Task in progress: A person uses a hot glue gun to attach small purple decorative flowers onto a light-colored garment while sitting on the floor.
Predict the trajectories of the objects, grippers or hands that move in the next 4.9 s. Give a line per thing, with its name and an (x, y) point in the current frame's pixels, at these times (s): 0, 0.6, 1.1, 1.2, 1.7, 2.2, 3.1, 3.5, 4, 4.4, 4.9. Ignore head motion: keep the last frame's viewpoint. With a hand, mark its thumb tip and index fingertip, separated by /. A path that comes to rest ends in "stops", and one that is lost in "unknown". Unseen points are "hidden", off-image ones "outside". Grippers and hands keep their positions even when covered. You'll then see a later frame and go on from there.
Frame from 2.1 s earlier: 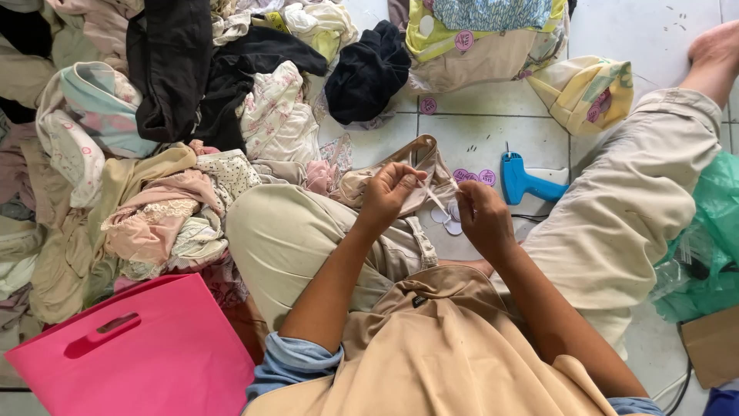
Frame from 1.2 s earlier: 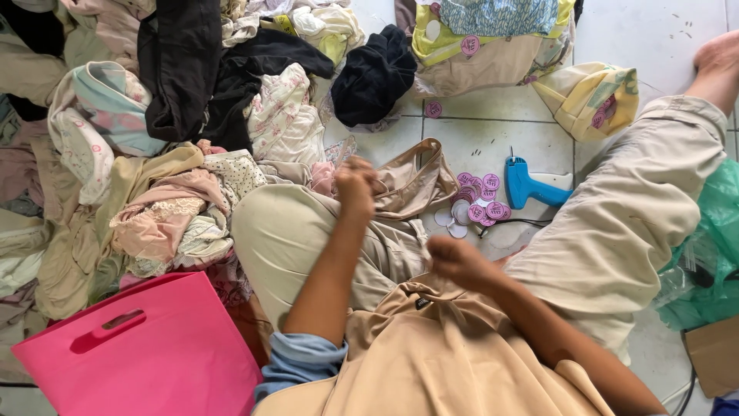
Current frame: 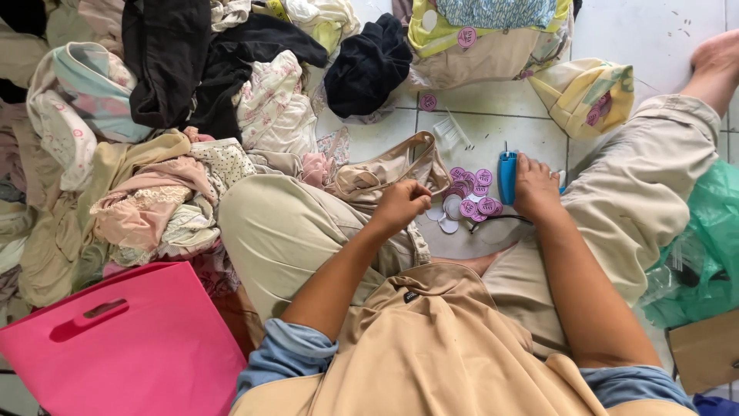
blue tagging gun: (509, 177) (539, 163) (567, 160) (568, 171) (514, 206) (452, 169) (461, 171) (466, 165) (441, 211) (446, 213) (451, 214)
beige underwear: (393, 173) (393, 173) (393, 173) (393, 173) (386, 195) (390, 192) (380, 180) (384, 175) (414, 173) (418, 171) (428, 176)
left hand: (428, 201)/(431, 198) (454, 172)/(455, 167) (331, 155)/(334, 151) (351, 163)/(338, 167) (372, 174)/(378, 169) (379, 192)/(384, 195) (329, 137)/(339, 140) (324, 133)/(334, 134) (394, 160)/(401, 162) (399, 163)/(407, 163) (410, 171)/(412, 164)
right hand: (522, 200)/(521, 157) (526, 186)/(543, 163) (543, 173)/(553, 153) (556, 178)/(555, 154) (493, 213)/(490, 182) (441, 197)/(446, 168) (447, 192)/(456, 169) (457, 185)/(465, 165) (429, 224)/(432, 201) (430, 225)/(435, 197) (428, 220)/(436, 196)

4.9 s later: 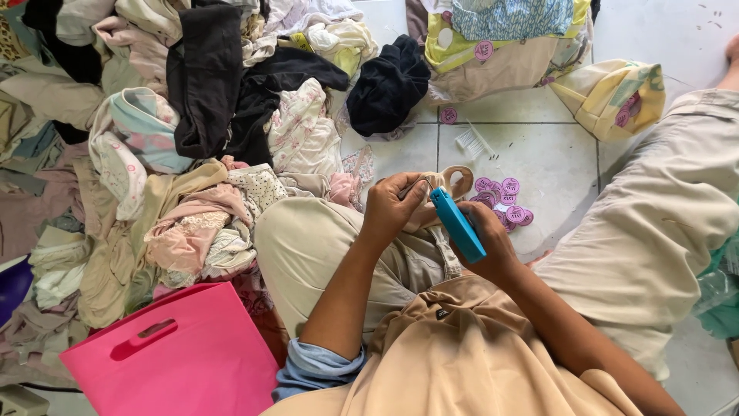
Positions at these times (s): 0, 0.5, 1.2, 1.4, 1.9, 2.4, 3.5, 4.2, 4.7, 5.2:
blue tagging gun: (457, 225) (456, 226) (468, 235) (468, 232) (481, 213) (477, 214) (485, 216) (463, 233) (474, 220) (483, 213)
beige underwear: (436, 191) (440, 187) (440, 195) (439, 196) (417, 192) (398, 195) stops
left hand: (425, 186)/(427, 179) (423, 183)/(426, 167) (436, 192)/(440, 184) (437, 192)/(432, 194) (450, 204)/(433, 196) (433, 207)/(426, 205) (442, 208)/(435, 208) stops
right hand: (447, 232)/(453, 209) (447, 233)/(452, 208) (449, 237)/(454, 215) (450, 237)/(454, 215) (467, 226)/(453, 218) (462, 227)/(452, 224) (469, 228)/(457, 223) (469, 236)/(467, 211) (465, 242)/(464, 217) (465, 241)/(468, 226)

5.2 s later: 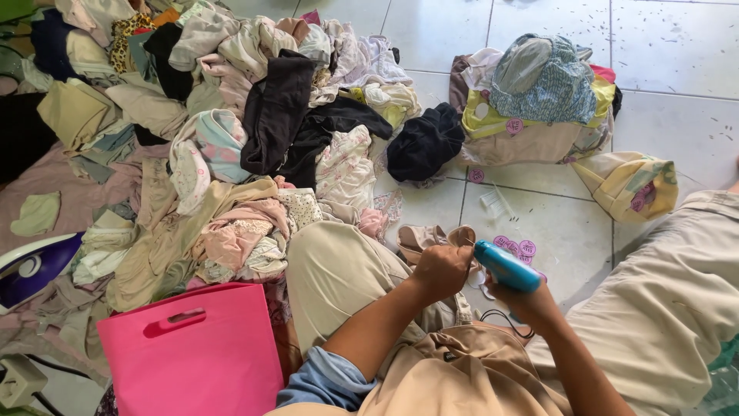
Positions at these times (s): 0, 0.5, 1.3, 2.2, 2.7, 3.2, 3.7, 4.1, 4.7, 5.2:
blue tagging gun: (507, 267) (498, 271) (498, 270) (515, 271) (506, 270) (503, 277) (512, 275) (507, 273) (514, 275) (498, 283)
right hand: (487, 291)/(491, 278) (488, 287)/(490, 267) (490, 286)/(494, 260) (486, 291)/(493, 274) (489, 289)/(494, 272) (490, 291)/(493, 267) (481, 294)/(488, 279) (490, 295)/(494, 284) (487, 296)/(491, 282) (498, 291)/(499, 266)

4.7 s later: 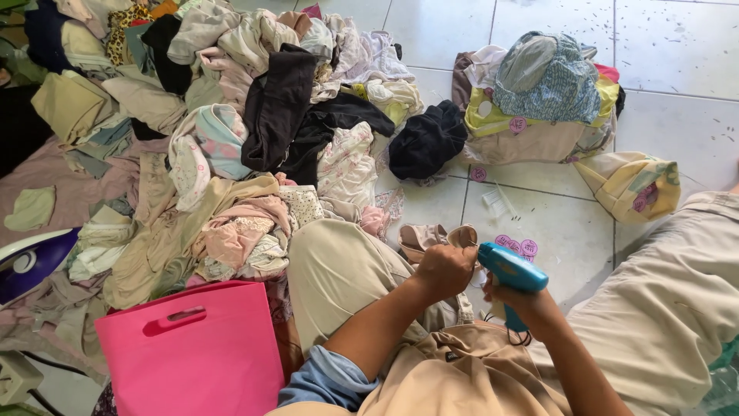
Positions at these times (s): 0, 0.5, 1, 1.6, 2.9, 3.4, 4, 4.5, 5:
blue tagging gun: (513, 272) (496, 279) (518, 280) (556, 274) (581, 229) stops
beige underwear: (434, 238) (435, 242) (461, 245) (465, 247) (466, 241) (464, 240) (463, 242) (465, 244) (457, 241)
left hand: (467, 258)/(465, 257) (477, 260)/(467, 254) (481, 250)/(483, 251) (467, 244)/(472, 245) (466, 245)/(469, 246) (465, 244)/(470, 244) (462, 243)/(468, 243) (461, 238)/(465, 237) (469, 237)/(464, 233)
right hand: (485, 292)/(490, 279) (496, 287)/(498, 262) (495, 295)/(503, 286) (534, 292)/(534, 287) (538, 246)/(535, 243) (523, 248)/(529, 246) (533, 258)/(537, 252) (521, 248)/(516, 249) (488, 245)/(486, 247)

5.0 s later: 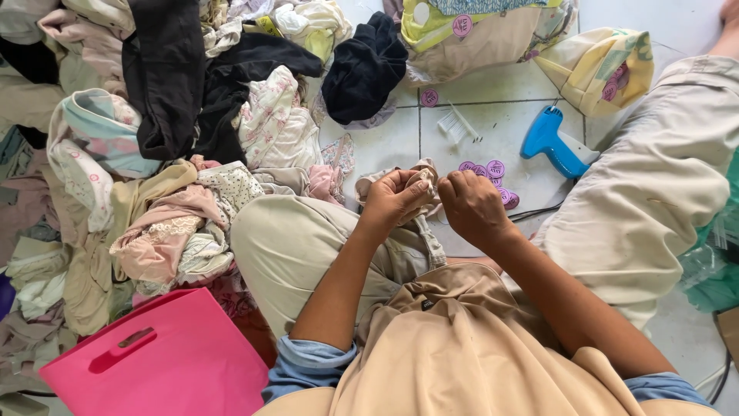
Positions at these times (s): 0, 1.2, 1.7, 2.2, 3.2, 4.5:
small white-handled needle tool: hidden hidden (440, 201) hidden hidden (451, 178)
left hand: (425, 181)/(421, 175) (422, 188)/(415, 173) (418, 189)/(413, 174) (420, 191)/(418, 176) (423, 187)/(427, 189) (425, 192)/(430, 198)
right hand: (448, 184)/(446, 186) (449, 189)/(447, 190) (449, 196)/(442, 194) (441, 202)/(435, 208) (440, 187)/(439, 189) (440, 192)/(437, 193)

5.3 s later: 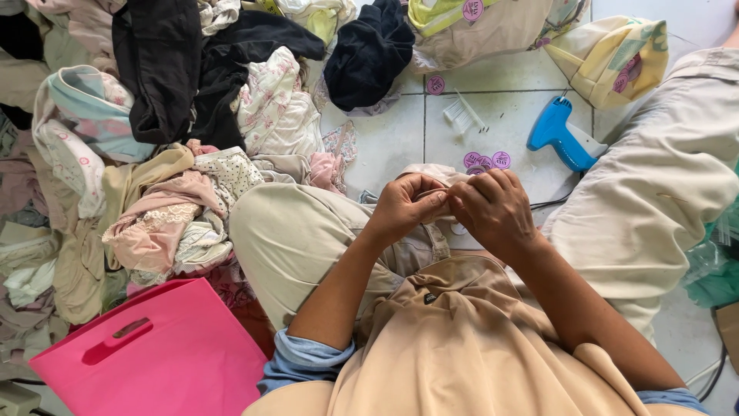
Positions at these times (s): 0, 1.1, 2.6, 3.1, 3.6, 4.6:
beige underwear: (432, 180) (438, 187) (436, 189) (437, 189) (436, 190) (442, 195)
left hand: (442, 197)/(443, 192) (446, 193)/(449, 193) (447, 204)/(450, 210) (447, 208)/(449, 215) (446, 203)/(449, 207) (445, 201)/(448, 201)
right hand: (449, 192)/(452, 190) (455, 190)/(459, 190) (459, 206)/(453, 199) (460, 208)/(453, 204) (465, 203)/(457, 202) (464, 198)/(463, 196)

